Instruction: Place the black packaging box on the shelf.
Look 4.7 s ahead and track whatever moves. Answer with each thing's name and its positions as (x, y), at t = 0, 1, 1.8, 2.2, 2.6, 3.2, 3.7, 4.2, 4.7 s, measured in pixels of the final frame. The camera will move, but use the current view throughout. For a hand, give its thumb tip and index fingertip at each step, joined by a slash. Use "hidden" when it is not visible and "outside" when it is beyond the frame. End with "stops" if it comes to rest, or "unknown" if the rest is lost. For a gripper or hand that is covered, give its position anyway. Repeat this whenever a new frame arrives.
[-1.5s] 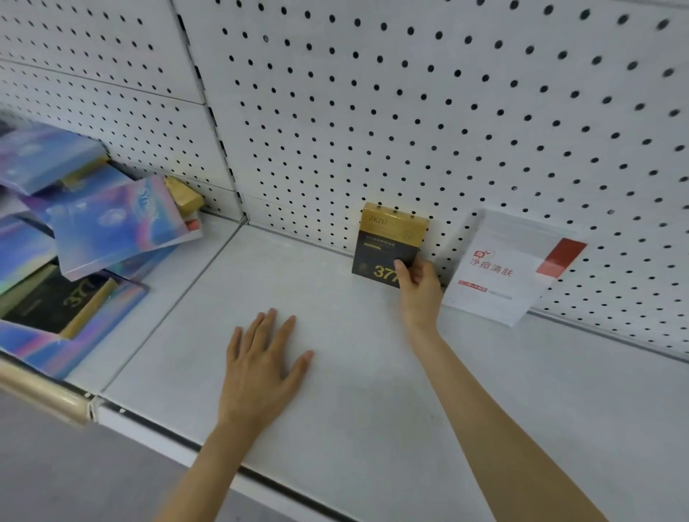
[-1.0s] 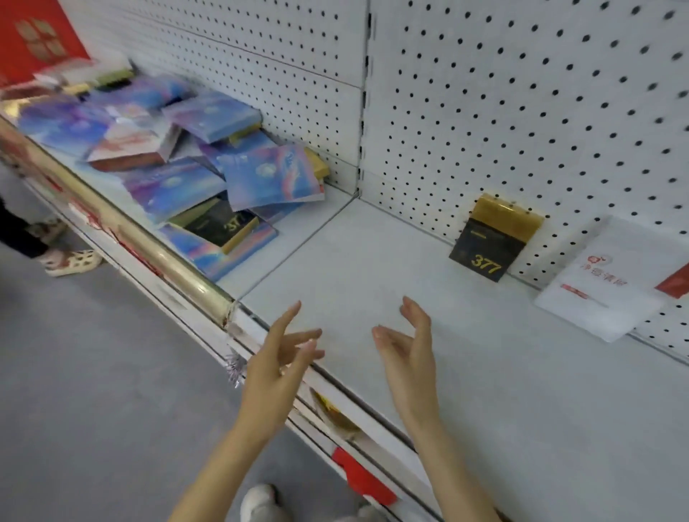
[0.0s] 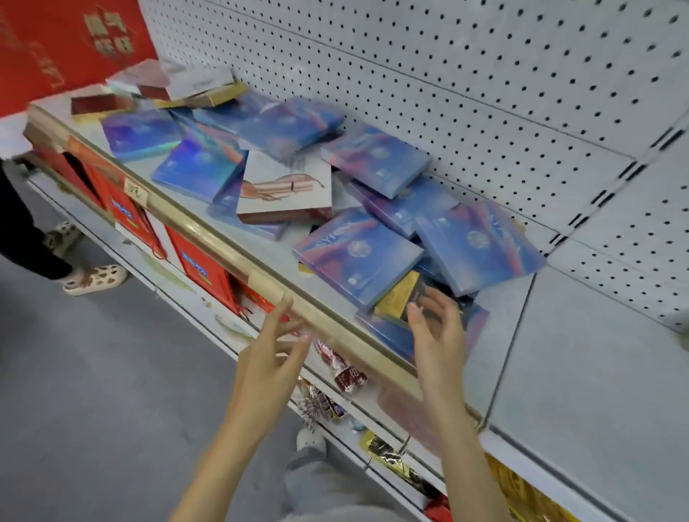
black and gold 377 box: (415, 299) (415, 299) (411, 309) (429, 367) (614, 502) outside outside (643, 284) (641, 280)
blue holographic SYRINX box: (358, 254) (347, 260) (333, 276) (317, 282) (431, 368) (542, 434) (542, 366) stops
left hand: (306, 337)/(299, 300) (320, 254)/(305, 244) (305, 264)/(309, 246) (289, 258)/(299, 246) (395, 330)/(408, 339) (512, 407)/(518, 406) (515, 339)/(518, 349) (505, 339)/(510, 360) (508, 339)/(514, 358)
right hand: (410, 305)/(422, 286) (377, 274)/(410, 250) (424, 326)/(447, 320) (439, 395)/(452, 385) outside outside outside (643, 306)/(660, 296) (641, 300)/(649, 300)

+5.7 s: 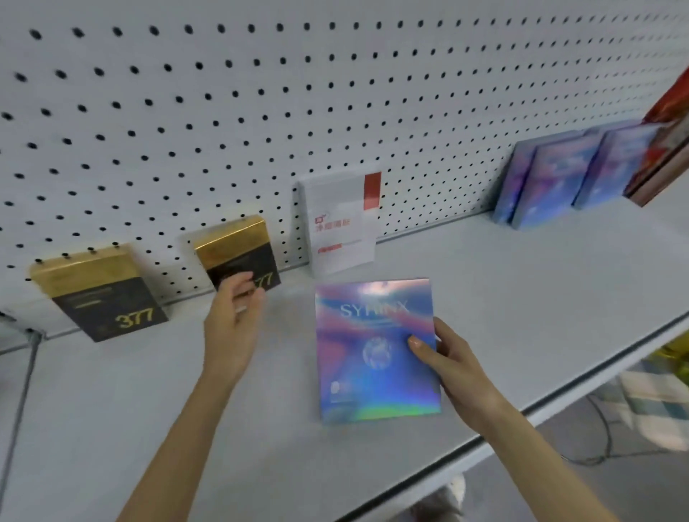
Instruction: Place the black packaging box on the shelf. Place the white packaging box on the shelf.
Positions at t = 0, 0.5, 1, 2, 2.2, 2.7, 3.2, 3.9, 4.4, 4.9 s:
blue holographic SYRINX box: (377, 350) (489, 269) (568, 200) (549, 188) stops
left hand: (258, 290)/(253, 273) (325, 274)/(314, 267) (530, 234)/(514, 217) (520, 245)/(505, 228) (461, 315)/(440, 289) unknown
right hand: (410, 341)/(403, 326) (516, 262)/(504, 250) (586, 197)/(583, 191) (563, 216)/(576, 204) (500, 272)/(506, 247) outside unknown

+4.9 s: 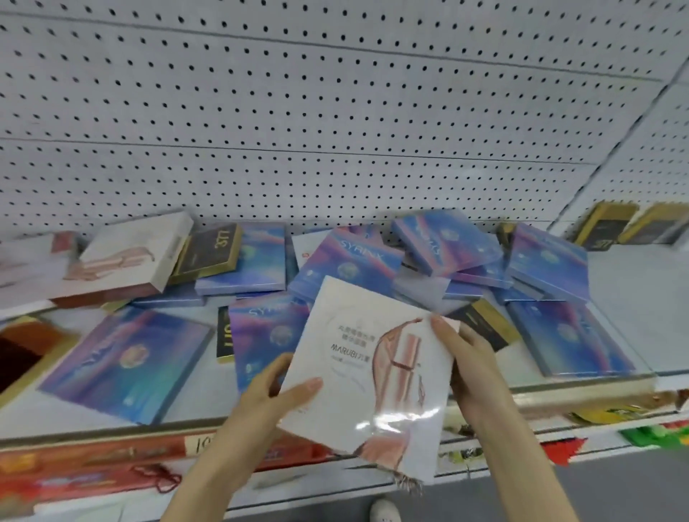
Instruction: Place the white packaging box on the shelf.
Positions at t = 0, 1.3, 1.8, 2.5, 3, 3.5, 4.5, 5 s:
white MARUBI box with rose-gold bottle picture: (369, 377) (592, 376) outside outside outside outside outside outside
blue holographic SYRINX box: (348, 267) outside outside outside outside outside outside outside
left hand: (333, 389)/(320, 362) (562, 388)/(561, 383) outside outside outside outside outside outside
right hand: (429, 322)/(423, 324) outside outside outside outside outside outside outside

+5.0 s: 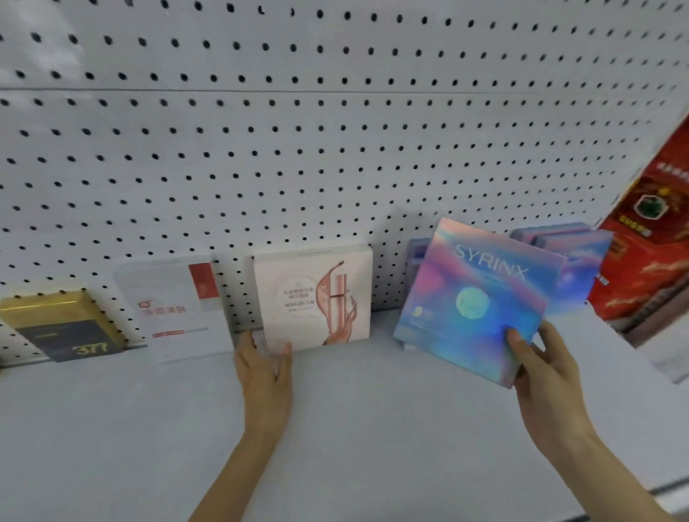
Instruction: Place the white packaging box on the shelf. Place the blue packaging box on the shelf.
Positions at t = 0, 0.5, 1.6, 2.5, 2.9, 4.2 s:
blue holographic SYRINX box: (478, 301) (615, 314) (580, 279) stops
left hand: (285, 345)/(254, 328) (523, 339)/(516, 326) (580, 327)/(555, 300) unknown
right hand: (509, 336)/(509, 319) (647, 342)/(638, 320) (618, 315)/(620, 297) outside unknown

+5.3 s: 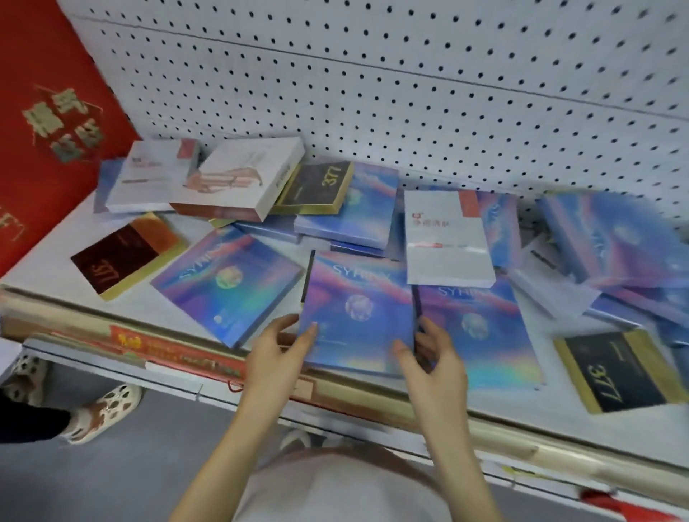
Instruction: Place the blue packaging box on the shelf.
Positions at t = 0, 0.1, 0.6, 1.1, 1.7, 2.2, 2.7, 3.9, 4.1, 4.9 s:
blue holographic SYRINX box: (358, 310) (343, 314) (283, 304) (285, 328) (649, 520) outside outside outside outside outside
white box with red corner label: (447, 237) (447, 237) (447, 236) (442, 301) outside outside outside outside outside outside
left hand: (318, 322)/(309, 318) (312, 317)/(306, 326) (258, 311)/(258, 311) (272, 332)/(269, 328) (532, 459)/(527, 453) outside outside outside outside outside
right hand: (395, 341)/(414, 318) (388, 341)/(407, 321) (439, 280)/(426, 283) (436, 341)/(441, 328) outside outside outside outside outside outside

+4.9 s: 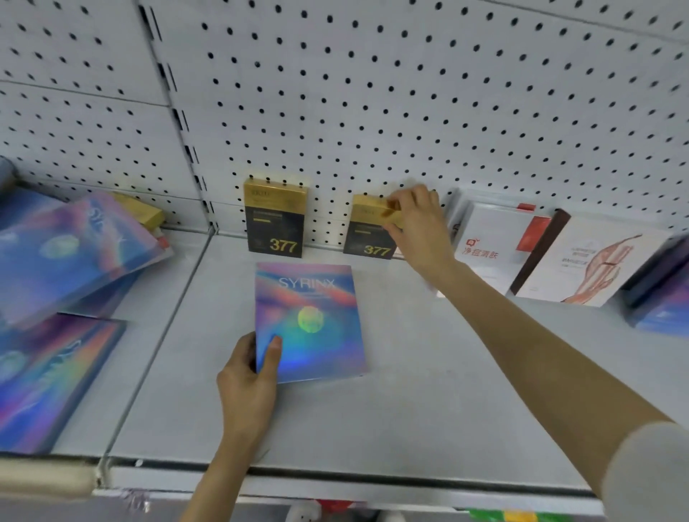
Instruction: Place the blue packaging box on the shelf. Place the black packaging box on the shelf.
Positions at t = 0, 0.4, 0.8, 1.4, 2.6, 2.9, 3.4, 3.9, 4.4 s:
blue holographic SYRINX box: (309, 321) (301, 327) (300, 325) (296, 317) outside outside outside outside hidden
left hand: (273, 340)/(275, 336) (272, 339)/(272, 351) (275, 341)/(274, 345) (269, 341)/(271, 336) outside outside outside outside/(587, 498) outside
right hand: (388, 222)/(393, 200) (385, 216)/(391, 205) (377, 242)/(405, 231) (375, 241)/(385, 247) outside outside outside (688, 461)/(688, 421) outside

